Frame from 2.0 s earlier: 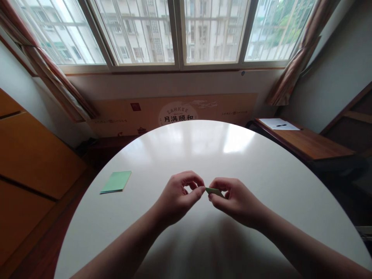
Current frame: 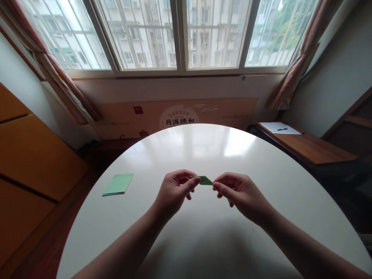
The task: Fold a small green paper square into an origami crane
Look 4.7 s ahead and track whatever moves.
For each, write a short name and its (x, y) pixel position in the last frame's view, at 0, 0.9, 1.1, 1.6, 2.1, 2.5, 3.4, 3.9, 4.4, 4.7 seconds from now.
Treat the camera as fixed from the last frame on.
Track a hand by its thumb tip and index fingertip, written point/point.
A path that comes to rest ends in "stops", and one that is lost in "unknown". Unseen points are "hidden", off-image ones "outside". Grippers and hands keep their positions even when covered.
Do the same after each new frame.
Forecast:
folded green origami paper: (206, 181) (208, 182) (207, 183) (209, 186) (207, 180) (210, 184) (209, 185) (212, 184) (216, 183) (216, 184)
left hand: (204, 179)/(200, 182) (211, 188)/(207, 191) (210, 190)/(206, 192) (205, 183)/(202, 186) (210, 178)/(206, 182) (212, 185)/(207, 190) (211, 185)/(207, 187) (210, 187)/(210, 188) (208, 186)/(213, 186) (207, 186)/(213, 187)
right hand: (213, 185)/(213, 189) (208, 186)/(210, 190) (206, 189)/(206, 190) (206, 185)/(210, 189) (206, 181)/(210, 185) (210, 179)/(210, 184) (209, 184)/(209, 189) (210, 186)/(208, 190) stops

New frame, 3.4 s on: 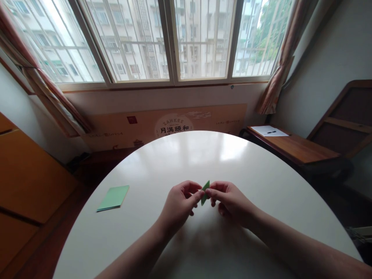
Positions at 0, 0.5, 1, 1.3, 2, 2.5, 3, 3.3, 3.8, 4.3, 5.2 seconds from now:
folded green origami paper: (205, 192) (207, 191) (210, 189) (211, 191) (210, 194) (210, 202) (209, 210) (209, 209) (209, 195) stops
left hand: (207, 192)/(204, 194) (206, 194)/(206, 195) (204, 194)/(208, 193) (203, 193)/(208, 193) (208, 192)/(204, 200) (209, 199)/(204, 208) (207, 208)/(202, 214) (210, 206)/(203, 206) (202, 197)/(205, 198) (205, 198)/(207, 199) (213, 200)/(206, 200)
right hand: (204, 191)/(205, 196) (205, 193)/(204, 197) (208, 193)/(205, 195) (208, 194)/(205, 196) (208, 195)/(205, 198) (209, 203)/(208, 206) (209, 212)/(211, 215) (208, 210)/(210, 214) (208, 195)/(206, 198) (208, 194)/(206, 198) (209, 201)/(209, 204)

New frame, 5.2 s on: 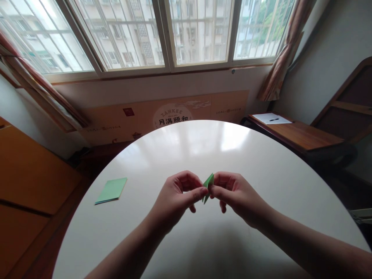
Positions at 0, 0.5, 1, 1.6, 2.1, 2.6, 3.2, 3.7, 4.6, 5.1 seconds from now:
left hand: (211, 190)/(203, 190) (210, 190)/(207, 194) (207, 188)/(204, 190) (208, 188)/(207, 191) (208, 186)/(206, 192) (208, 188)/(208, 190) (208, 188)/(204, 194) (207, 189)/(207, 192) (209, 191)/(206, 200) (208, 190)/(207, 196)
right hand: (207, 191)/(207, 195) (205, 192)/(206, 195) (205, 191)/(202, 190) (207, 189)/(206, 192) (207, 187)/(206, 192) (206, 187)/(206, 192) (205, 189)/(205, 193) (205, 192)/(207, 199) (206, 189)/(209, 194) (208, 184)/(211, 192)

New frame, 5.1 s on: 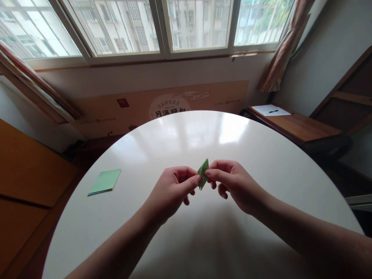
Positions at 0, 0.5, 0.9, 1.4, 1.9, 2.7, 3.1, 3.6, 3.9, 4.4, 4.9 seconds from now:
folded green origami paper: (203, 174) (206, 180) (204, 181) (209, 182) (206, 180) (201, 173) stops
left hand: (204, 179)/(203, 185) (207, 184)/(201, 194) (205, 181)/(202, 191) (207, 187)/(206, 195) (204, 187)/(203, 195) (204, 177)/(203, 180) (203, 175)/(198, 180) (203, 173)/(201, 181) (205, 178)/(202, 182) stops
right hand: (204, 173)/(207, 181) (205, 178)/(208, 183) (202, 177)/(206, 183) (208, 175)/(210, 179) (206, 175)/(207, 179) (201, 175)/(203, 182) (203, 172)/(199, 177) (201, 178)/(200, 178) (202, 179)/(199, 172) (202, 184)/(201, 178) (202, 182)/(203, 176)

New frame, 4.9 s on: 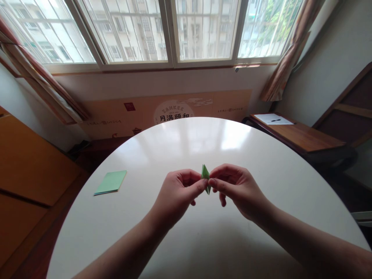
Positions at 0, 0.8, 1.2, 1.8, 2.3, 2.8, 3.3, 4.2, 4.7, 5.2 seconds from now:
left hand: (211, 184)/(209, 187) (211, 182)/(212, 185) (210, 181)/(209, 187) (208, 179)/(211, 183) (208, 181)/(213, 186) (207, 181)/(211, 187) (208, 181)/(209, 190) (204, 180)/(204, 192) stops
right hand: (208, 186)/(209, 181) (209, 184)/(209, 179) (209, 184)/(207, 179) (208, 185)/(208, 179) (208, 185)/(204, 175) (208, 182)/(204, 179) (208, 184)/(204, 177) (206, 187)/(204, 182) (207, 184)/(203, 178) (206, 185)/(204, 182)

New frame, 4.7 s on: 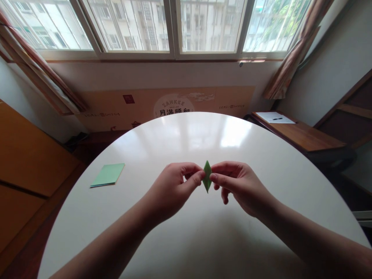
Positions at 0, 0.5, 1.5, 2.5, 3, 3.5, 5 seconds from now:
left hand: (206, 175)/(207, 186) (206, 176)/(206, 186) (208, 177)/(208, 183) (209, 175)/(208, 179) (211, 176)/(210, 178) (208, 174)/(207, 183) (209, 182)/(207, 189)
right hand: (209, 179)/(206, 173) (209, 180)/(206, 177) (208, 179)/(207, 173) (209, 173)/(204, 177) (207, 179)/(207, 182) (204, 187)/(205, 187) (208, 179)/(209, 182)

